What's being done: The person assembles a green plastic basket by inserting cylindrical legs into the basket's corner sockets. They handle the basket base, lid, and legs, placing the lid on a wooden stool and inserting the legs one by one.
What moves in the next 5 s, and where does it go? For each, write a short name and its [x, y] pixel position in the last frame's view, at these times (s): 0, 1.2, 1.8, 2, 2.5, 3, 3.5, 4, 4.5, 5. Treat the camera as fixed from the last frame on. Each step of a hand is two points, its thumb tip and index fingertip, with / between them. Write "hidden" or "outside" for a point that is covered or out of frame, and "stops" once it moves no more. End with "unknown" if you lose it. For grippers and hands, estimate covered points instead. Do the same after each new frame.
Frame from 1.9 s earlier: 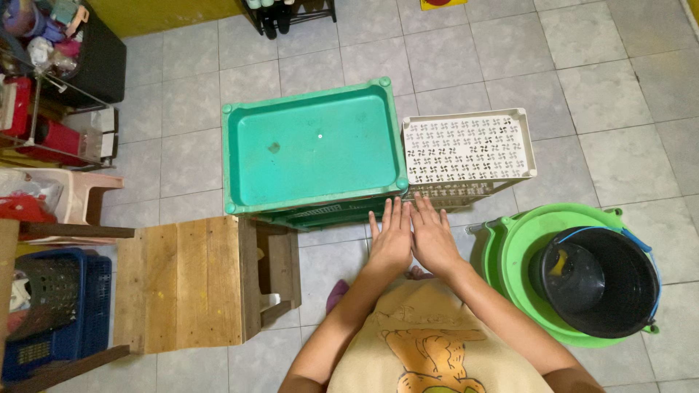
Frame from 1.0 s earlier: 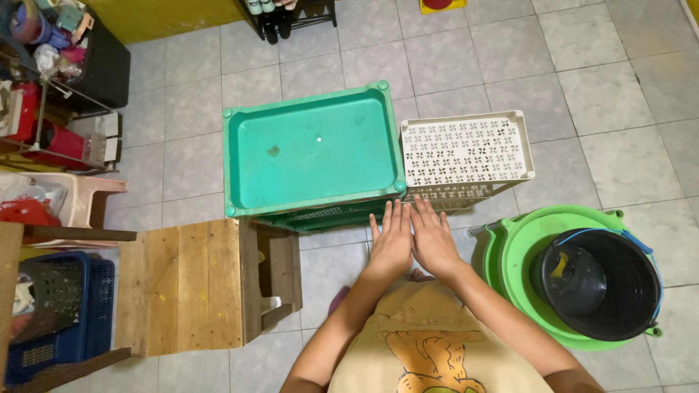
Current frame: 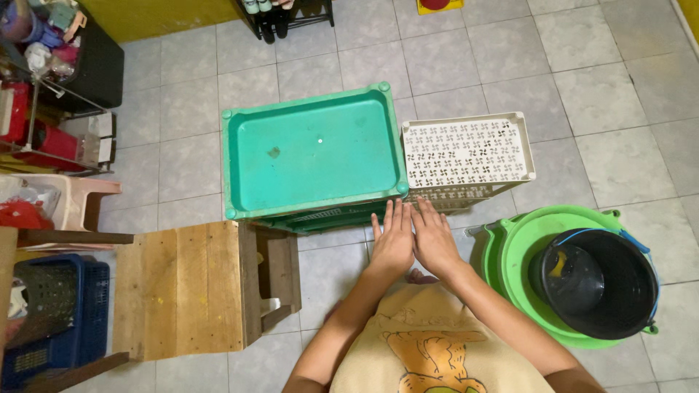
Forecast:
green slotted basket rack: [328, 219] [328, 219] [328, 219] [328, 219] [328, 219] [319, 217] [321, 210] [339, 206] [331, 205] [331, 203]
white perforated plastic rack: [466, 153] [465, 152] [486, 137] [491, 138] [480, 136] stops
left hand: [409, 238]/[404, 204] [415, 203]/[414, 206] [438, 173]/[438, 171] [442, 171]/[439, 171] [384, 197]/[391, 197] [388, 191]/[390, 189] [286, 204]/[286, 203] [247, 207]/[241, 197] [244, 210]/[237, 201] [215, 176]/[219, 178]
right hand: [414, 235]/[412, 205] [430, 188]/[429, 183] [452, 169]/[453, 170] [458, 166]/[459, 166] [406, 171]/[400, 179] [392, 175]/[399, 181] [342, 174]/[343, 163] [225, 203]/[233, 185] [222, 203]/[204, 193] [241, 198]/[241, 180]

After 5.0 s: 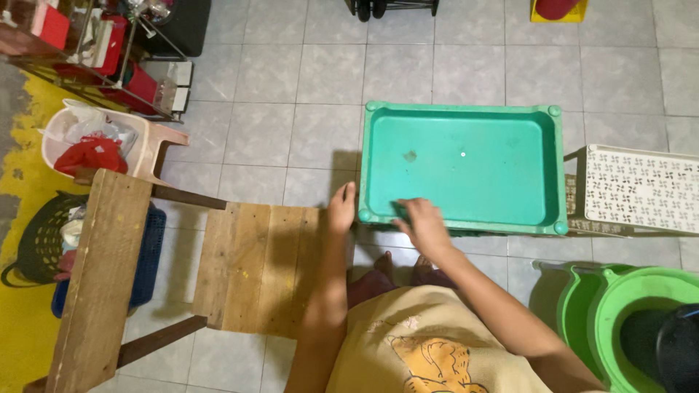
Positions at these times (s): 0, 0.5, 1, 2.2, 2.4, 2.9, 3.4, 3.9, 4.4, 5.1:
green plastic tray lid: [462, 167] [459, 166] [446, 153] [483, 145] [488, 142] [493, 145] stops
left hand: [351, 184]/[348, 183] [365, 187]/[359, 181] [405, 225]/[395, 226] [423, 210]/[405, 193] [423, 233]/[409, 197] [413, 227]/[412, 195] [417, 227]/[418, 209] [416, 224]/[413, 217] [415, 227]/[416, 211] [418, 230]/[411, 212]
right hand: [397, 223]/[401, 202] [482, 216]/[469, 222] [504, 173]/[507, 177] [526, 220]/[548, 196] [515, 208]/[529, 185] [431, 223]/[415, 206] [421, 227]/[417, 198] [426, 226]/[415, 209] [414, 213]/[430, 207] [412, 215]/[431, 204]

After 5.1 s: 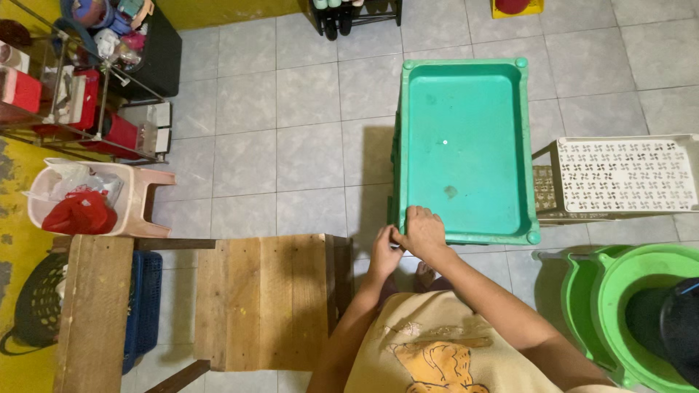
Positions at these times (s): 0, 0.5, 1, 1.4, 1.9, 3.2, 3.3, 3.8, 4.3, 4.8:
green plastic tray lid: [466, 152] [463, 150] [463, 153] [464, 156] [461, 151] [420, 168] [415, 168] [438, 162] [443, 156] [436, 159]
green slotted basket rack: hidden hidden hidden hidden hidden hidden hidden [399, 221] [414, 220] [410, 222]
left hand: [405, 243]/[396, 225] [404, 213]/[414, 220] [400, 210]/[413, 210] [400, 216]/[413, 217] [395, 213]/[399, 229] [427, 254]/[424, 258] [435, 250]/[432, 256] [354, 146]/[320, 140] [349, 157]/[330, 137] [358, 166]/[354, 170]
right hand: [395, 230]/[412, 216] [403, 236]/[397, 220] [402, 239]/[395, 224] [401, 241]/[398, 230] [395, 238]/[389, 216] [504, 176]/[518, 176] [503, 168]/[520, 162] [439, 260]/[455, 232] [474, 257]/[477, 238] [470, 257]/[474, 239]

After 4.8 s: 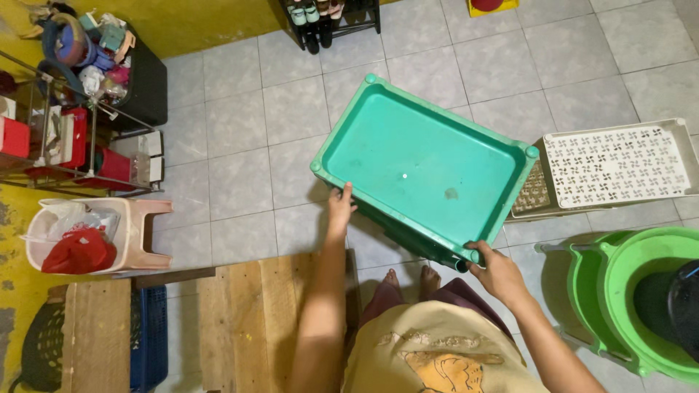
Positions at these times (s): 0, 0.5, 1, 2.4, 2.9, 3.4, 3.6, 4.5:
green plastic tray lid: [424, 169] [426, 169] [431, 163] [438, 176] stops
green slotted basket rack: [404, 235] [405, 234] [409, 228] [413, 258] [415, 258] [420, 248] stops
left hand: [349, 183]/[346, 187] [337, 188]/[319, 176] [332, 182]/[317, 172] [342, 210]/[334, 196] [341, 215]/[329, 200] [371, 209]/[362, 208] [418, 261]/[399, 238] [375, 213]/[373, 202]
right hand: [468, 264]/[470, 245] [463, 270]/[475, 239] [482, 258]/[492, 230] [520, 233]/[525, 225] [519, 232]/[525, 222] [521, 229]/[525, 222] [524, 228]/[527, 222] [517, 230]/[528, 217]

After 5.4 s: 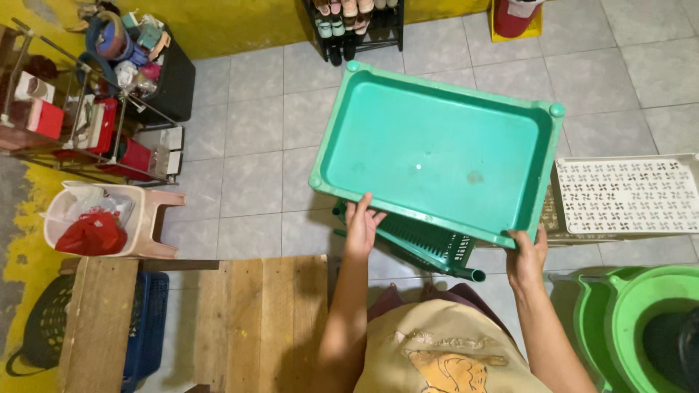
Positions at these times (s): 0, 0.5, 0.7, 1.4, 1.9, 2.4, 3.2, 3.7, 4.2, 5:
green plastic tray lid: [439, 153] [424, 159] [426, 161] [396, 162] [293, 247] [257, 294] [254, 301] [250, 309] stops
green slotted basket rack: [421, 240] [421, 240] [421, 240] [421, 240] [421, 240] [421, 240] [421, 240] [380, 204] [397, 186] [404, 168]
left hand: [367, 196]/[364, 186] [343, 190]/[362, 182] [348, 191]/[364, 186] [334, 225]/[337, 215] [266, 355]/[270, 341] [247, 380]/[246, 372] [262, 336]/[292, 319] [342, 230]/[348, 238] [358, 203]/[358, 206] [372, 184]/[373, 186]
right hand: [514, 235]/[525, 222] [534, 206]/[526, 205] [535, 197]/[527, 197] [499, 192]/[502, 181] [339, 218]/[340, 205] [273, 247]/[280, 231] [346, 245]/[352, 239] [407, 249]/[411, 266] [448, 227]/[454, 233] [461, 198]/[469, 194]

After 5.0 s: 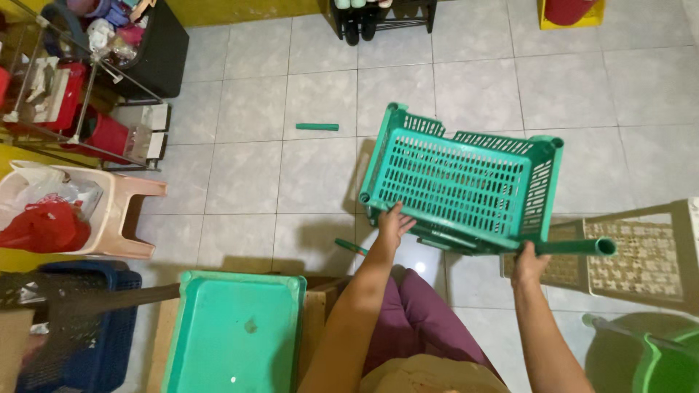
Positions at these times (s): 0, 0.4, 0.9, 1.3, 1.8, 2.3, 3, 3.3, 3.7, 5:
green slotted basket rack: [457, 186] [449, 176] [426, 202] [426, 202] [426, 202] [426, 202] [458, 147] [455, 135] stops
green cylindrical leg with sticker: [351, 247] [351, 247] [357, 268] [357, 262] [353, 243] [340, 224] [336, 192] [329, 180] [322, 155] [312, 146]
green cylindrical leg: [317, 127] [317, 127] [317, 127] [317, 127] [317, 127] [317, 127] [317, 127] [317, 127] [317, 127] [323, 144]
left hand: [401, 200]/[401, 201] [397, 194]/[399, 190] [356, 251]/[354, 253] [367, 255]/[362, 260] [361, 238]/[362, 238] [341, 220]/[343, 219] [343, 187]/[344, 185] [336, 178]/[336, 177] [333, 156]/[332, 158] [324, 154]/[316, 154]
right hand: [529, 232]/[540, 228] [516, 213]/[527, 213] [435, 228]/[439, 225] [397, 232]/[397, 228] [379, 241]/[379, 231] [361, 209]/[365, 195] [375, 170]/[384, 161] [367, 160]/[368, 153] [337, 153]/[335, 154] [321, 148]/[325, 147]

